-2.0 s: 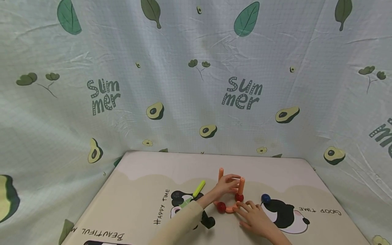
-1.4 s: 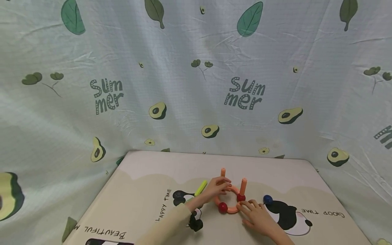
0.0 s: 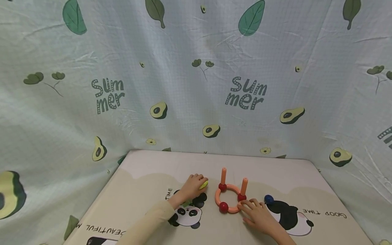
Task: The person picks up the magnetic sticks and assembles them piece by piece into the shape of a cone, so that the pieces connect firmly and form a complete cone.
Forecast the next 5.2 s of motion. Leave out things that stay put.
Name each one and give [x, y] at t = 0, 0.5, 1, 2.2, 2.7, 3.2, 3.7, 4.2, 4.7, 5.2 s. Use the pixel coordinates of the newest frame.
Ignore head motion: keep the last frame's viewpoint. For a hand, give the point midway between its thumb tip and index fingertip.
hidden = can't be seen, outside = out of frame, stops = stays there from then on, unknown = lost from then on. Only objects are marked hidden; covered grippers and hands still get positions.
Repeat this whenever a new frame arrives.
yellow-green magnetic stick: [203, 186] [204, 186] hidden [206, 185] [204, 187] [203, 189] [207, 190] [213, 193] [219, 192] [225, 192]
left hand: [205, 184] [205, 183] [206, 185] [203, 185] [199, 186] [198, 187] [205, 190] [212, 194] [219, 192] [225, 191]

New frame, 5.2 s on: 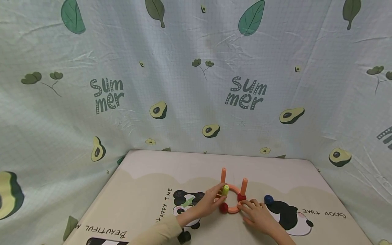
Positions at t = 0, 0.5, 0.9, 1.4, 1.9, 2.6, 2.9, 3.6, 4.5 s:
right hand: [238, 213] [237, 214] [238, 213] [238, 213] [240, 208] [256, 200] [260, 198] stops

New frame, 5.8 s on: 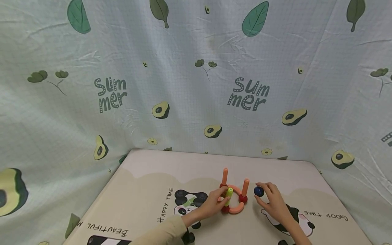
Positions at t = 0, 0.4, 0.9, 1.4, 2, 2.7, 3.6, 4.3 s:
blue magnetic ball: [259, 191] [250, 188] [239, 184] [235, 185] stops
right hand: [254, 191] [247, 189] [235, 186] [231, 187] [231, 187] [237, 184] [248, 178] [246, 180]

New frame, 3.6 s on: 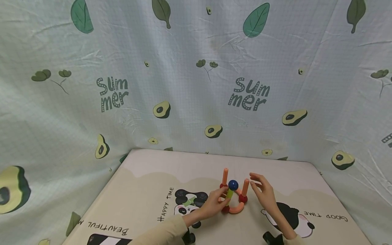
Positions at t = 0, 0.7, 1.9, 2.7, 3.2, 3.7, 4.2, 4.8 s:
left hand: [229, 194] [229, 193] [229, 192] [228, 190] [230, 190] [231, 190] [230, 190] [224, 186]
right hand: [248, 178] [246, 180] [243, 183] [239, 185] [236, 186] stops

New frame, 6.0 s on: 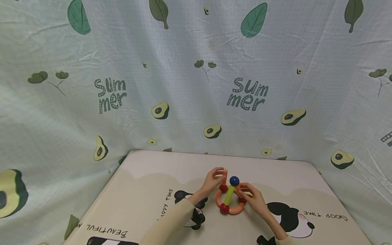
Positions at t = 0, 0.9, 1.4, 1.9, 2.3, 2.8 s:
left hand: [222, 173] [222, 174] [223, 176] [224, 178] [225, 180] [226, 181]

